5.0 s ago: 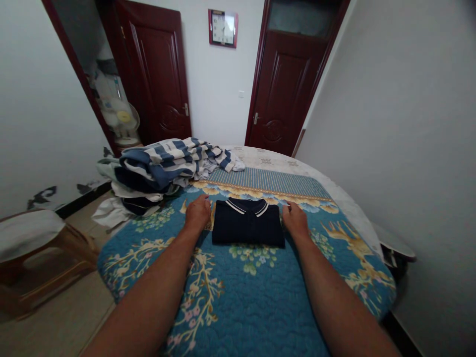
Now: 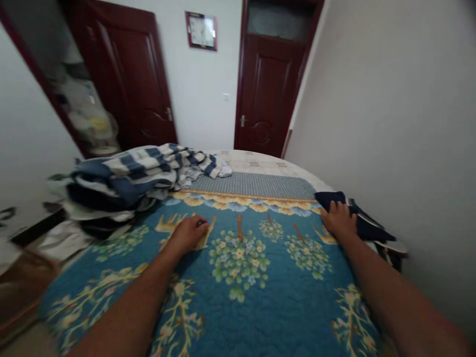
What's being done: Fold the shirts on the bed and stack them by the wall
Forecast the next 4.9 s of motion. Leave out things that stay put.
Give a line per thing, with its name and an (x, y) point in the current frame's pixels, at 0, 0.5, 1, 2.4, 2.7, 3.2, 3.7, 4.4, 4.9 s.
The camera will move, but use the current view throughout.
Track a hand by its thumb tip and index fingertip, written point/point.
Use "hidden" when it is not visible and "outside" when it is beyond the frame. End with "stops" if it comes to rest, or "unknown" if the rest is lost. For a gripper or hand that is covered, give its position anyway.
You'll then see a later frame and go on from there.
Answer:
blue and white striped shirt: (145, 168) (145, 168) (144, 170) (226, 215) (229, 217) (230, 212) (191, 206) (199, 199) (210, 207)
left hand: (206, 225)/(207, 225) (169, 207)/(164, 198) (146, 203)/(140, 200) (223, 236)/(227, 229) (228, 241)/(237, 225) (227, 227)/(234, 225) (154, 203)/(146, 194) (200, 215)/(203, 216) (223, 220)/(223, 225)
right hand: (322, 208)/(331, 203) (314, 216)/(323, 213) unknown

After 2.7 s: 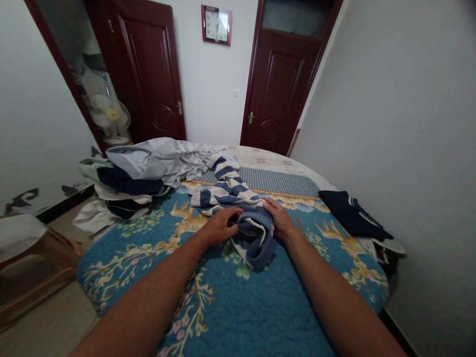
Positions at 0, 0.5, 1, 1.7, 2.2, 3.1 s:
blue and white striped shirt: (238, 206) (240, 201) (204, 195) (212, 188) (222, 195) (245, 198)
left hand: (237, 226)/(245, 214) (237, 214)/(243, 213) (173, 188)/(166, 180) (212, 203)/(214, 204) (234, 206)/(234, 211) (238, 235)/(238, 228)
right hand: (263, 204)/(261, 199) (267, 201)/(267, 195) (259, 213)/(258, 203) (248, 220)/(244, 210) (249, 205)/(244, 206) (295, 194)/(290, 189)

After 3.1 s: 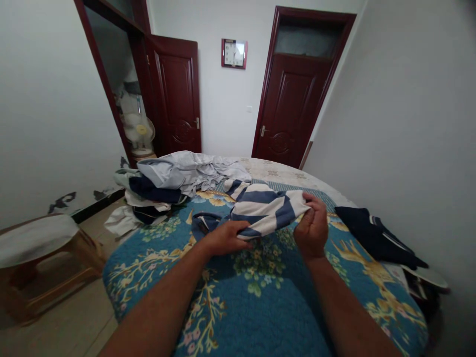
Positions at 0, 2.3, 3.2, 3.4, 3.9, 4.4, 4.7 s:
blue and white striped shirt: (259, 210) (263, 224) (257, 209) (268, 223) (274, 217) (281, 218) (274, 218)
left hand: (251, 247)/(251, 240) (218, 213)/(213, 204) unknown
right hand: (310, 209)/(304, 204) (292, 211)/(292, 202) (272, 174)/(276, 163) (269, 184)/(273, 170) (274, 220)/(272, 213) (271, 233)/(268, 225) (272, 234)/(268, 227)

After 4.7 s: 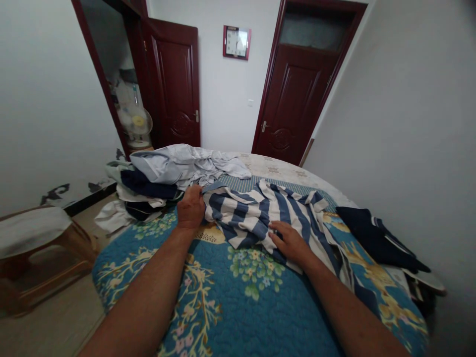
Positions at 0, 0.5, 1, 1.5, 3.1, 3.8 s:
blue and white striped shirt: (274, 217) (276, 220) (276, 218) (274, 218) (287, 229) (285, 229)
left hand: (202, 193)/(204, 194) (214, 213)/(212, 200) (210, 205)/(215, 192) (197, 209)/(200, 197) (233, 221)/(229, 216) (214, 199)/(215, 203)
right hand: (271, 233)/(267, 226) (271, 234)/(267, 228) (271, 234)/(267, 229) (272, 234)/(268, 229) (237, 205)/(237, 202) (224, 215)/(225, 204)

